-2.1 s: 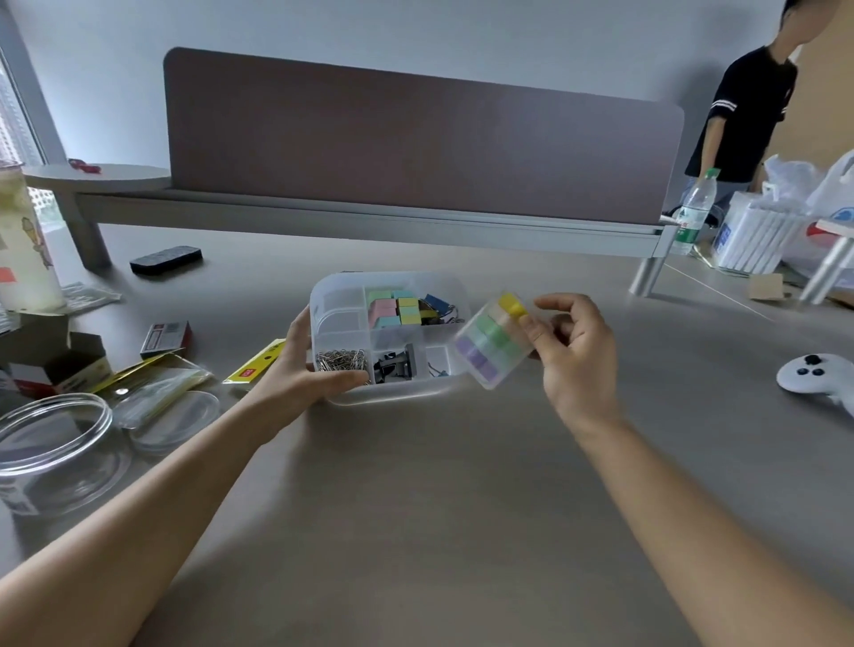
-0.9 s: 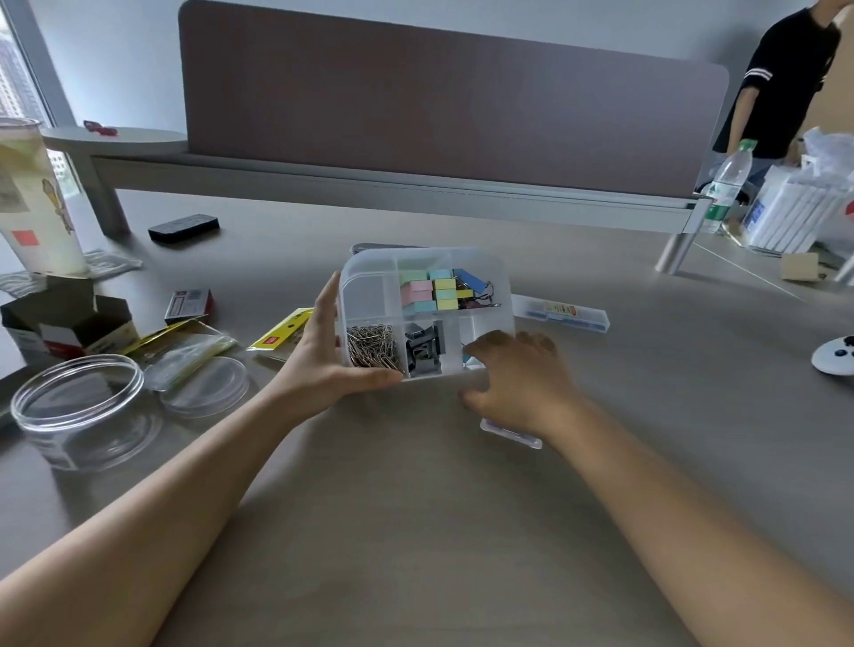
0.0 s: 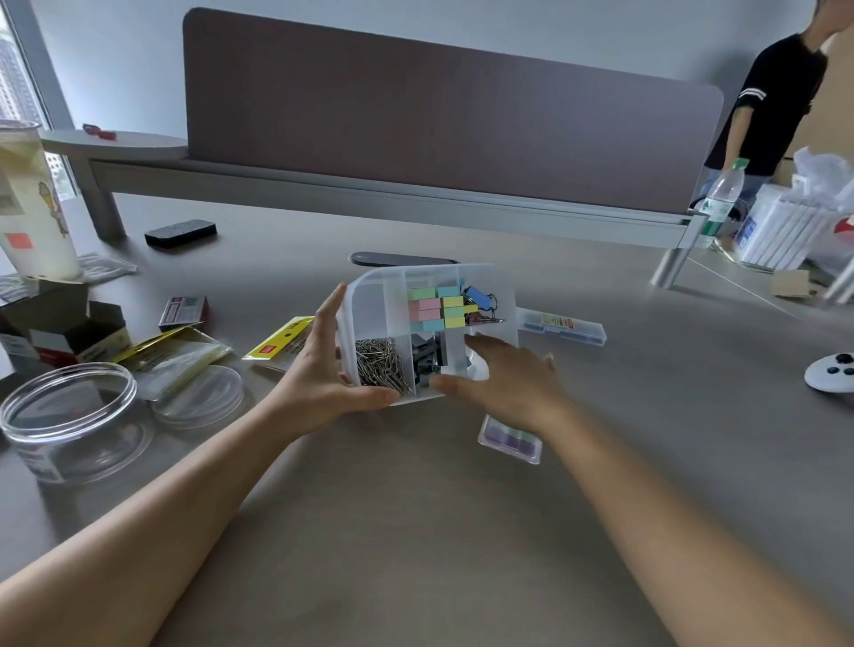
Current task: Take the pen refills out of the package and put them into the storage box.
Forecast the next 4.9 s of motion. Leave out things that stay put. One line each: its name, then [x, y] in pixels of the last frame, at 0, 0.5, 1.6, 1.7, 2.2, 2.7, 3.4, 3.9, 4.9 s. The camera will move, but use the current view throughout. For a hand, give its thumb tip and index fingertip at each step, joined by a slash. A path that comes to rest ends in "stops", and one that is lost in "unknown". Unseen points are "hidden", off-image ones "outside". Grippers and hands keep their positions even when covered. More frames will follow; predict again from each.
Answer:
small blue binder clip: hidden hidden hidden hidden hidden hidden [469, 364] [458, 357] [471, 288]
left hand: [398, 400]/[361, 280] [399, 407]/[357, 285] [392, 407]/[356, 279] [394, 416]/[357, 279] [393, 398]/[358, 279] [394, 409]/[359, 279] [392, 383]/[362, 277] [384, 377]/[360, 276] [371, 345]/[371, 286]
right hand: [424, 369]/[456, 326] [417, 371]/[450, 354] [451, 367]/[459, 334] [435, 361]/[450, 337] [408, 355]/[405, 339] [415, 390]/[410, 354] [462, 370]/[457, 336] [451, 365]/[446, 339] [478, 286]/[471, 280]

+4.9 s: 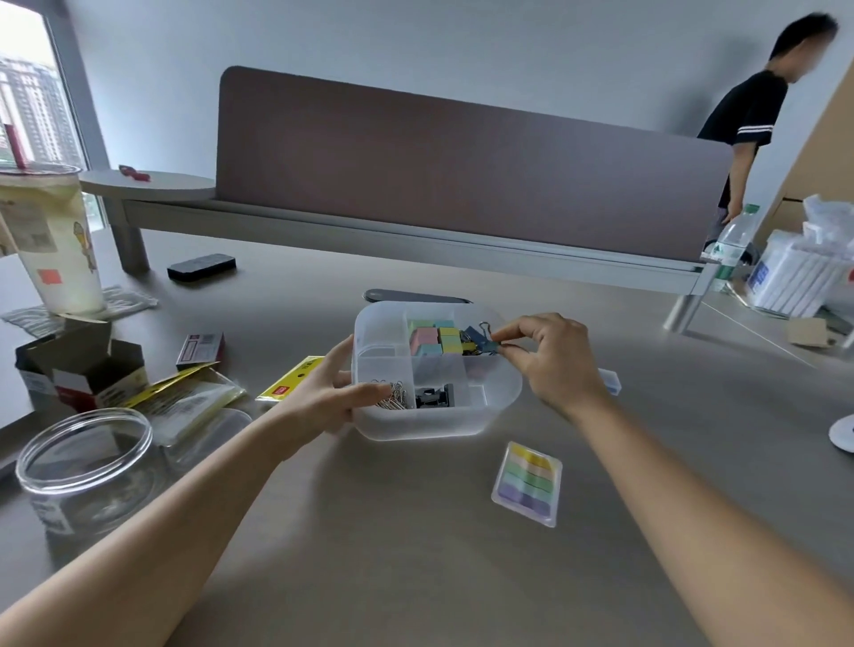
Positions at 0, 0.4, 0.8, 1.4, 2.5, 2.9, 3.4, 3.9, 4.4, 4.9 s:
translucent compartment storage box: [435, 371] [432, 372] [435, 386] [445, 386] stops
pack of colored sticky tabs: [528, 483] [528, 483] [528, 483] [522, 497] [518, 334] [498, 342] [485, 365] stops
clear plastic refill case: [607, 382] [607, 382] [607, 382] [607, 382] [607, 382] [607, 382] [607, 382] [607, 382] [569, 379] [657, 589]
left hand: [386, 398]/[386, 332] [391, 386]/[388, 348] [397, 348]/[380, 372] [484, 479]/[462, 459] [407, 397]/[374, 335] [421, 400]/[369, 325] [419, 410]/[368, 322] [415, 420]/[367, 337] [426, 408]/[379, 333] [419, 474]/[373, 375]
right hand: [493, 336]/[486, 330] [488, 349]/[486, 331] [499, 506]/[520, 412] [490, 528]/[509, 423] [531, 331]/[546, 302] [503, 327]/[502, 300] [487, 364]/[482, 353] [536, 398]/[554, 356] [550, 388]/[565, 367] [585, 491]/[586, 451]

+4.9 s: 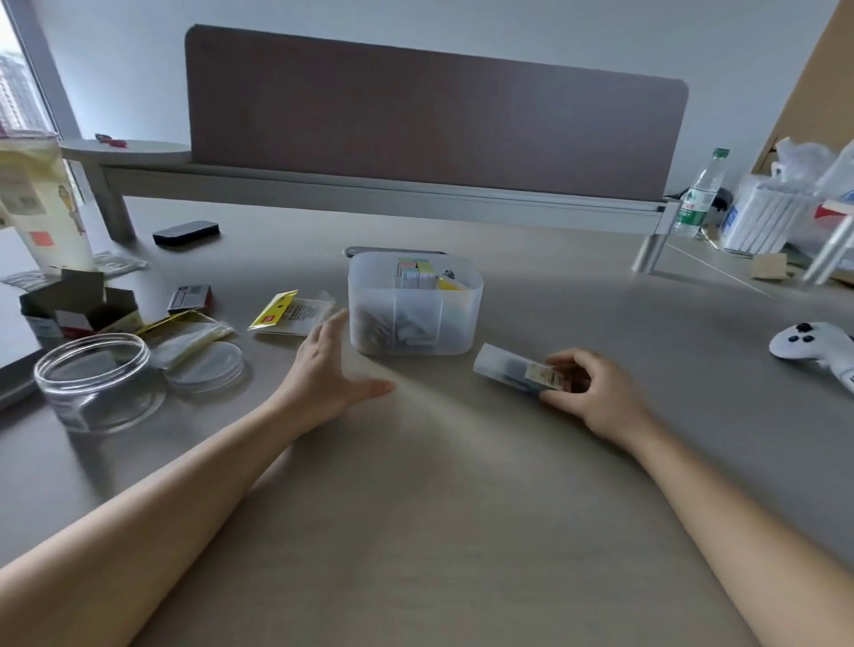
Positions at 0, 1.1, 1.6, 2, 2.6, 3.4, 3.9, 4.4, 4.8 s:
clear plastic refill case: [523, 372] [369, 381] [377, 391] [380, 387] [345, 377] [312, 405] [307, 398] [306, 396] [302, 390]
bunch of black pen refills: hidden hidden [397, 400] [394, 390] [377, 393] [353, 413] [342, 397] [343, 390] [338, 387]
left hand: [390, 385]/[347, 306] [368, 395]/[355, 363] [377, 408]/[363, 374] [369, 405]/[358, 369] [331, 398]/[313, 301] [320, 366]/[317, 373] [316, 379]/[311, 358] [320, 405]/[325, 331] [324, 394]/[337, 320]
right hand: [537, 393]/[539, 362] [395, 399]/[394, 384] [408, 400]/[410, 396] [403, 384]/[415, 359] [392, 334]/[407, 349] [350, 359]/[370, 362] [353, 392]/[389, 357] [341, 386]/[361, 345] [340, 388]/[353, 344]

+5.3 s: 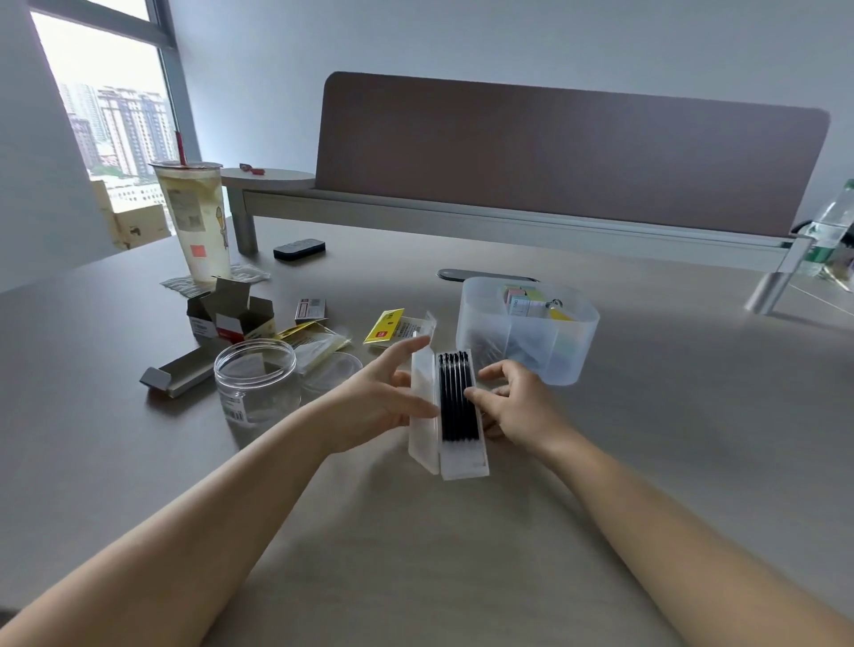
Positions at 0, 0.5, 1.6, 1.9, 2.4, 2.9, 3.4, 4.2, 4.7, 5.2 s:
clear plastic refill case: [451, 412] [455, 401] [450, 401] [454, 401] [457, 396] [454, 396] [466, 393] [476, 399] [478, 402] [473, 397]
bunch of black pen refills: [458, 399] [456, 384] [438, 382] [437, 381] [447, 381] [449, 383] [461, 384] [466, 387] [466, 384] [469, 352]
left hand: [433, 414]/[442, 341] [437, 386]/[426, 342] [430, 407]/[420, 352] [424, 394]/[420, 351] [432, 410]/[430, 352] [433, 408]/[429, 352] [443, 408]/[440, 352] [444, 419]/[444, 358] [443, 413]/[446, 366] [431, 401]/[437, 355]
right hand: [460, 386]/[471, 375] [465, 367]/[459, 354] [448, 384]/[454, 367] [450, 390]/[448, 375] [462, 384]/[464, 360] [465, 385]/[464, 363] [475, 392]/[469, 366] [474, 401]/[464, 391] [475, 405]/[470, 399] [472, 383]/[465, 381]

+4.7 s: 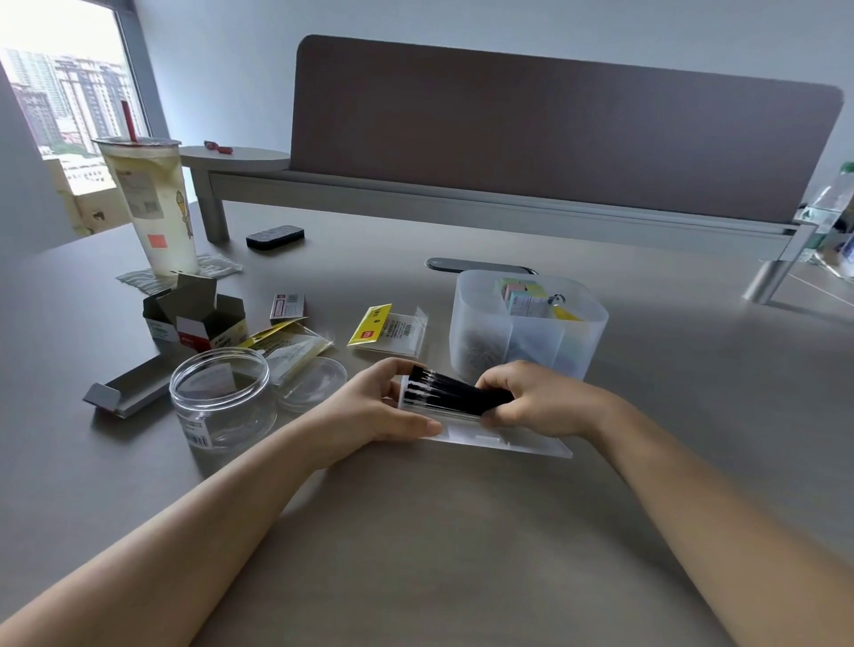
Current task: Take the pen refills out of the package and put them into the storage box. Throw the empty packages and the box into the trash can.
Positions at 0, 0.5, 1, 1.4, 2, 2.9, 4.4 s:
clear plastic refill case: [480, 418] [473, 409] [465, 411] [471, 417] [474, 422] [459, 408] [200, 438]
bunch of black pen refills: [464, 395] [467, 359] [513, 281] [536, 210] [488, 237] [475, 275] [475, 275]
left hand: [442, 436]/[442, 375] [425, 415]/[431, 361] [417, 413]/[420, 359] [424, 413]/[421, 357] [418, 411]/[421, 357] [411, 404]/[414, 351] [180, 435]/[174, 393]
right hand: [475, 417]/[469, 410] [470, 392]/[464, 392] [478, 281]/[484, 322] [500, 216]/[499, 239] [459, 263]/[472, 271] [466, 271]/[496, 226] [340, 434]/[366, 385]

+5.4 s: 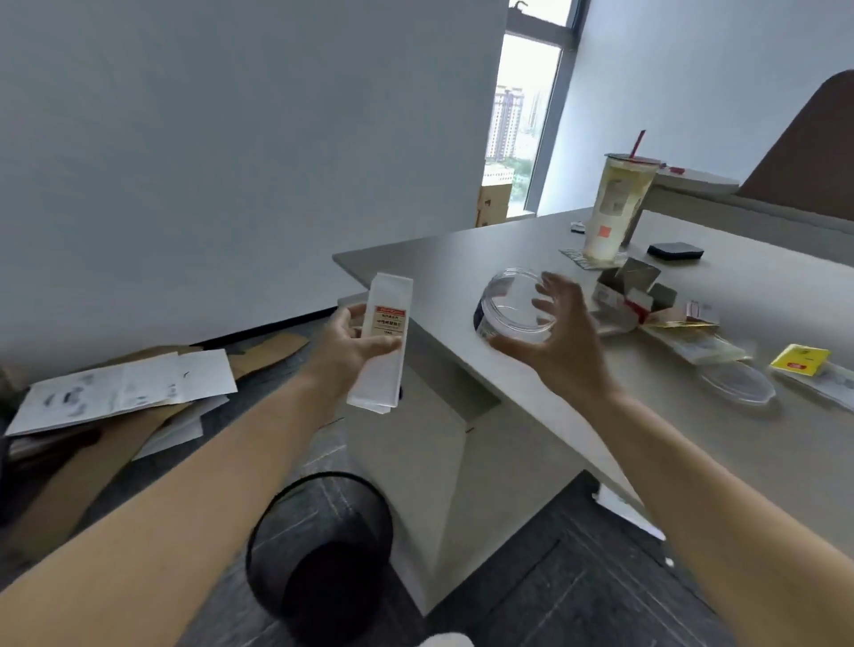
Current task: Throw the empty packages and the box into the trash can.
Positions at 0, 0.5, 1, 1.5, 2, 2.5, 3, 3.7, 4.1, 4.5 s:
clear plastic refill case: [382, 343] [247, 442] [302, 517] [327, 562] [327, 562] hidden hidden hidden hidden hidden
clear round plastic jar: [516, 307] [354, 418] [356, 515] [354, 586] [354, 586] hidden hidden hidden hidden hidden
clear round jar lid: [737, 382] [737, 382] [737, 382] [737, 382] [737, 382] [737, 382] [737, 382] [764, 395] [778, 414] [790, 420]
long gray cardboard box: [607, 321] [607, 321] [607, 321] [607, 321] [607, 321] [607, 321] [607, 321] [642, 315] [703, 343] [712, 345]
left hand: [399, 340]/[378, 308] [250, 433]/[231, 413] [299, 501]/[282, 486] [270, 489]/[267, 472] [328, 392]/[330, 349] [594, 379]/[592, 338] [616, 346]/[600, 294] [638, 336]/[628, 302] [727, 378]/[697, 324] [738, 392]/[691, 335]
right hand: [484, 340]/[535, 272] [317, 447]/[347, 378] [327, 514]/[346, 457] [330, 475]/[340, 448] [402, 397]/[404, 355] [708, 411]/[724, 373] [671, 369]/[703, 318] [720, 395]/[764, 339] [746, 413]/[766, 374] [759, 419]/[783, 382]

